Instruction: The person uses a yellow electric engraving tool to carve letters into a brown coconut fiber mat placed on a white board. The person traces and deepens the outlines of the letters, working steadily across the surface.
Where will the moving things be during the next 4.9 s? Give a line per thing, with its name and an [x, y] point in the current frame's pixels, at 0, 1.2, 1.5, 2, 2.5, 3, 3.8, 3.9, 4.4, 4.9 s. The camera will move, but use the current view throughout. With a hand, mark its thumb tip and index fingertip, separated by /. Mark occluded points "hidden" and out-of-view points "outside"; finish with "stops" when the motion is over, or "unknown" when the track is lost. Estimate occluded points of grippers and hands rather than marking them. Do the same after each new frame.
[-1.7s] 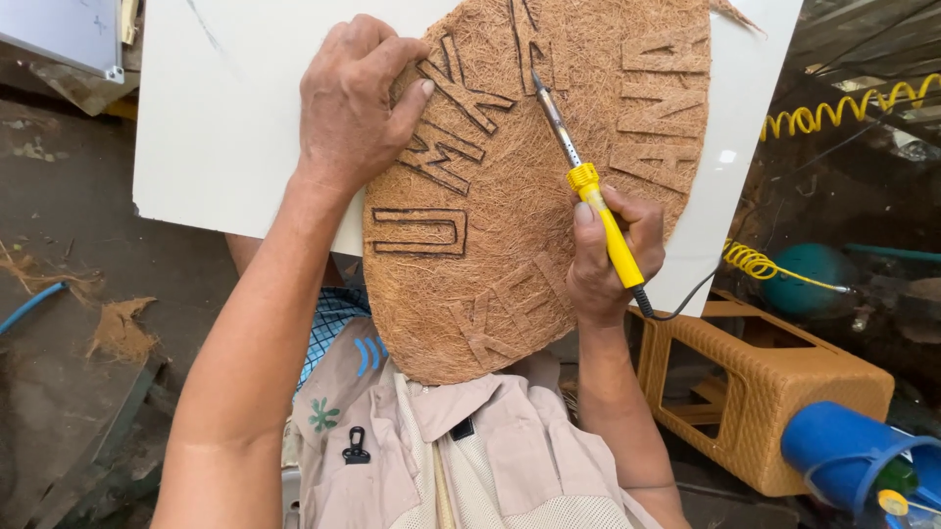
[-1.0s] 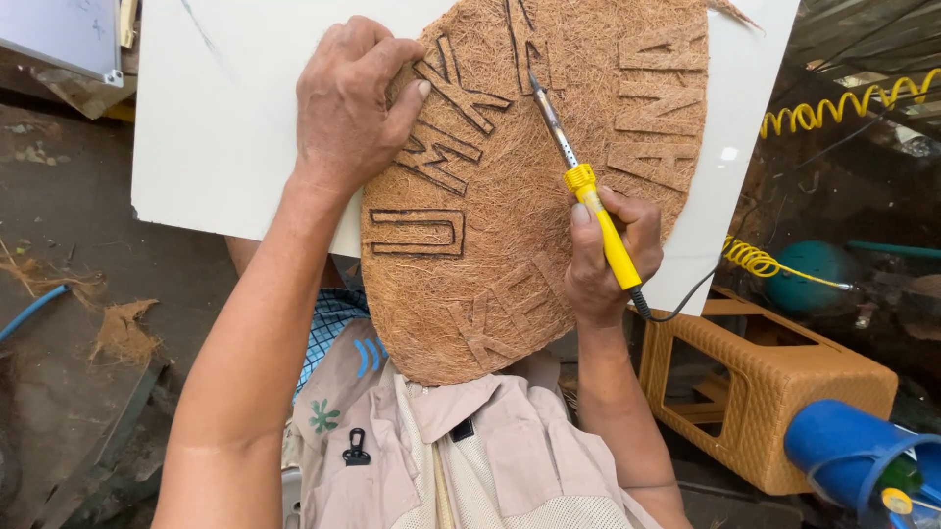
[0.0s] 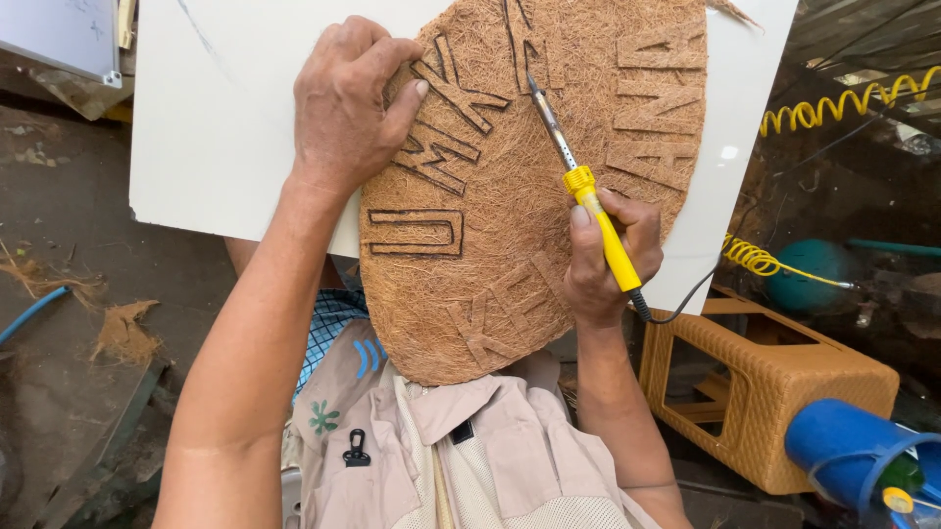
yellow electric engraving tool: [581, 184] [582, 188] [582, 188] [582, 190] [582, 191] [586, 192] [586, 195] [586, 195] [636, 196] [676, 118]
right hand: [584, 207]/[603, 198] [588, 214]/[605, 205] [588, 215]/[604, 204] [589, 217]/[605, 206] [589, 220]/[605, 207] [591, 219]/[607, 209] [593, 222]/[608, 211] [592, 223]/[609, 212] [652, 222]/[663, 214] [700, 130]/[703, 108]

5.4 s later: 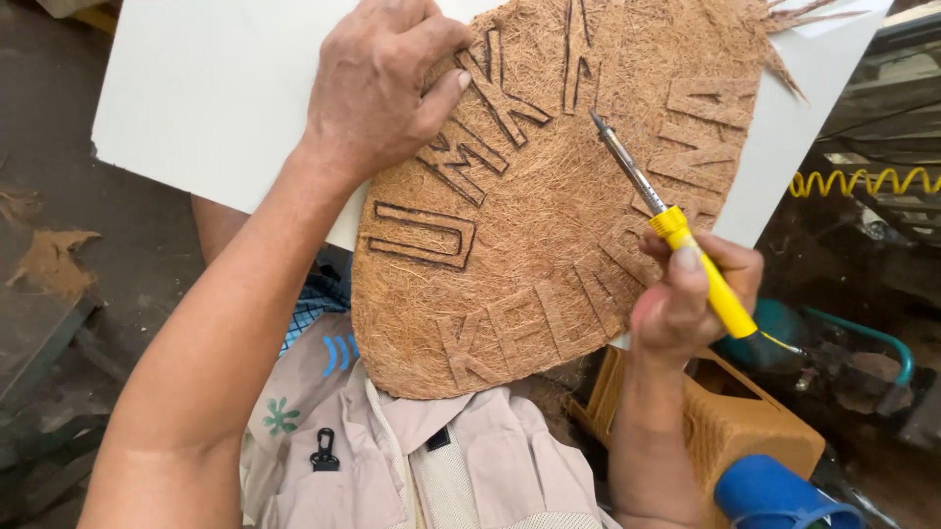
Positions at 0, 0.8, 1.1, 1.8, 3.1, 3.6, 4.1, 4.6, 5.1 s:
yellow electric engraving tool: [672, 226] [649, 229] [643, 232] [642, 232] [699, 191] [731, 145] [726, 120] stops
right hand: [692, 250]/[704, 243] [665, 256]/[675, 246] [657, 259]/[669, 248] [656, 260]/[666, 251] [727, 214]/[732, 203] [753, 159]/[756, 137] [759, 124]/[750, 100] stops

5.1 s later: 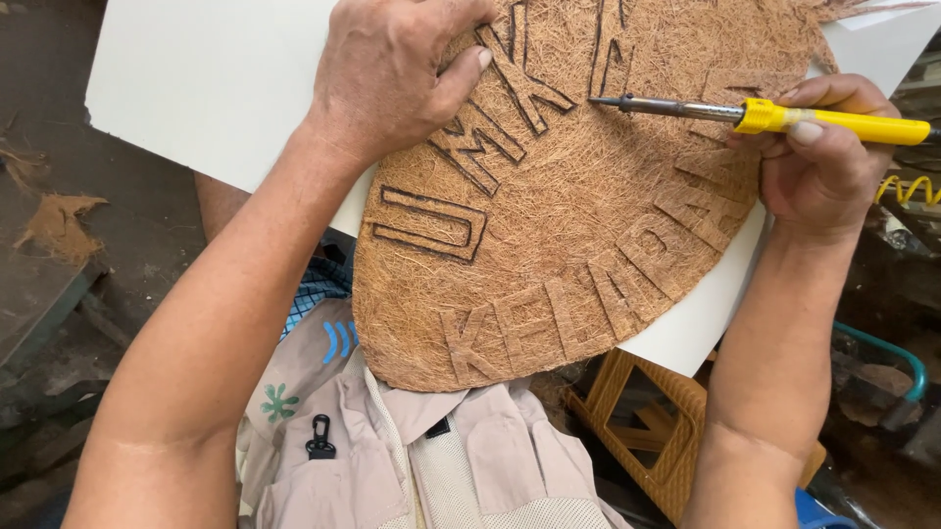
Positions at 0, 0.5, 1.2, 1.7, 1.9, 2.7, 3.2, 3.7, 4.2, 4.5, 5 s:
yellow electric engraving tool: [760, 116] [759, 116] [758, 115] [758, 115] [758, 116] [759, 113] [759, 114] [819, 126] [820, 145] [746, 153] [758, 145]
left hand: [481, 52]/[485, 17] [480, 55]/[486, 20] [484, 48]/[484, 14] [482, 47]/[485, 16] [482, 45]/[485, 14] [484, 48]/[485, 17] [483, 50]/[486, 14] [483, 47]/[487, 13] [489, 20]/outside outside outside
right hand: [794, 127]/[788, 102] [792, 125]/[786, 99] [791, 121]/[787, 98] [790, 122]/[787, 97] [793, 122]/[789, 99] [795, 119]/[789, 94] [796, 122]/[792, 96] [858, 138]/[844, 112] [840, 174]/[862, 157] [761, 182]/[775, 163] [773, 169]/[781, 157]

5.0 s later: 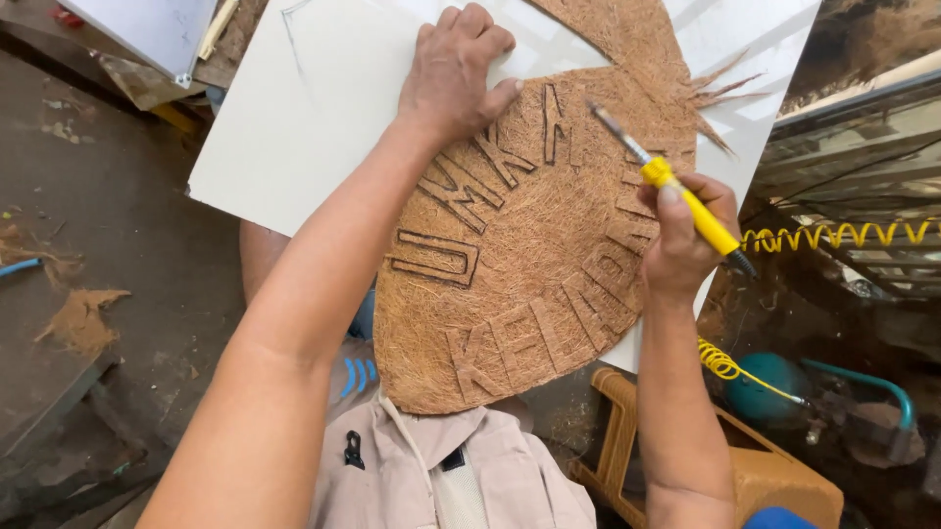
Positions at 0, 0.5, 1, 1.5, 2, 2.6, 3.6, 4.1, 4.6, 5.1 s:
yellow electric engraving tool: [660, 173] [647, 180] [608, 185] [578, 168] stops
left hand: [517, 83]/[504, 48] [522, 85]/[505, 80] [522, 90]/[506, 88] [523, 86]/[507, 80] stops
right hand: [672, 187]/[678, 180] [656, 198]/[666, 181] [600, 216]/[624, 193] [569, 202]/[596, 179] [568, 202]/[595, 179] [568, 200]/[594, 177] [556, 196]/[584, 175] stops

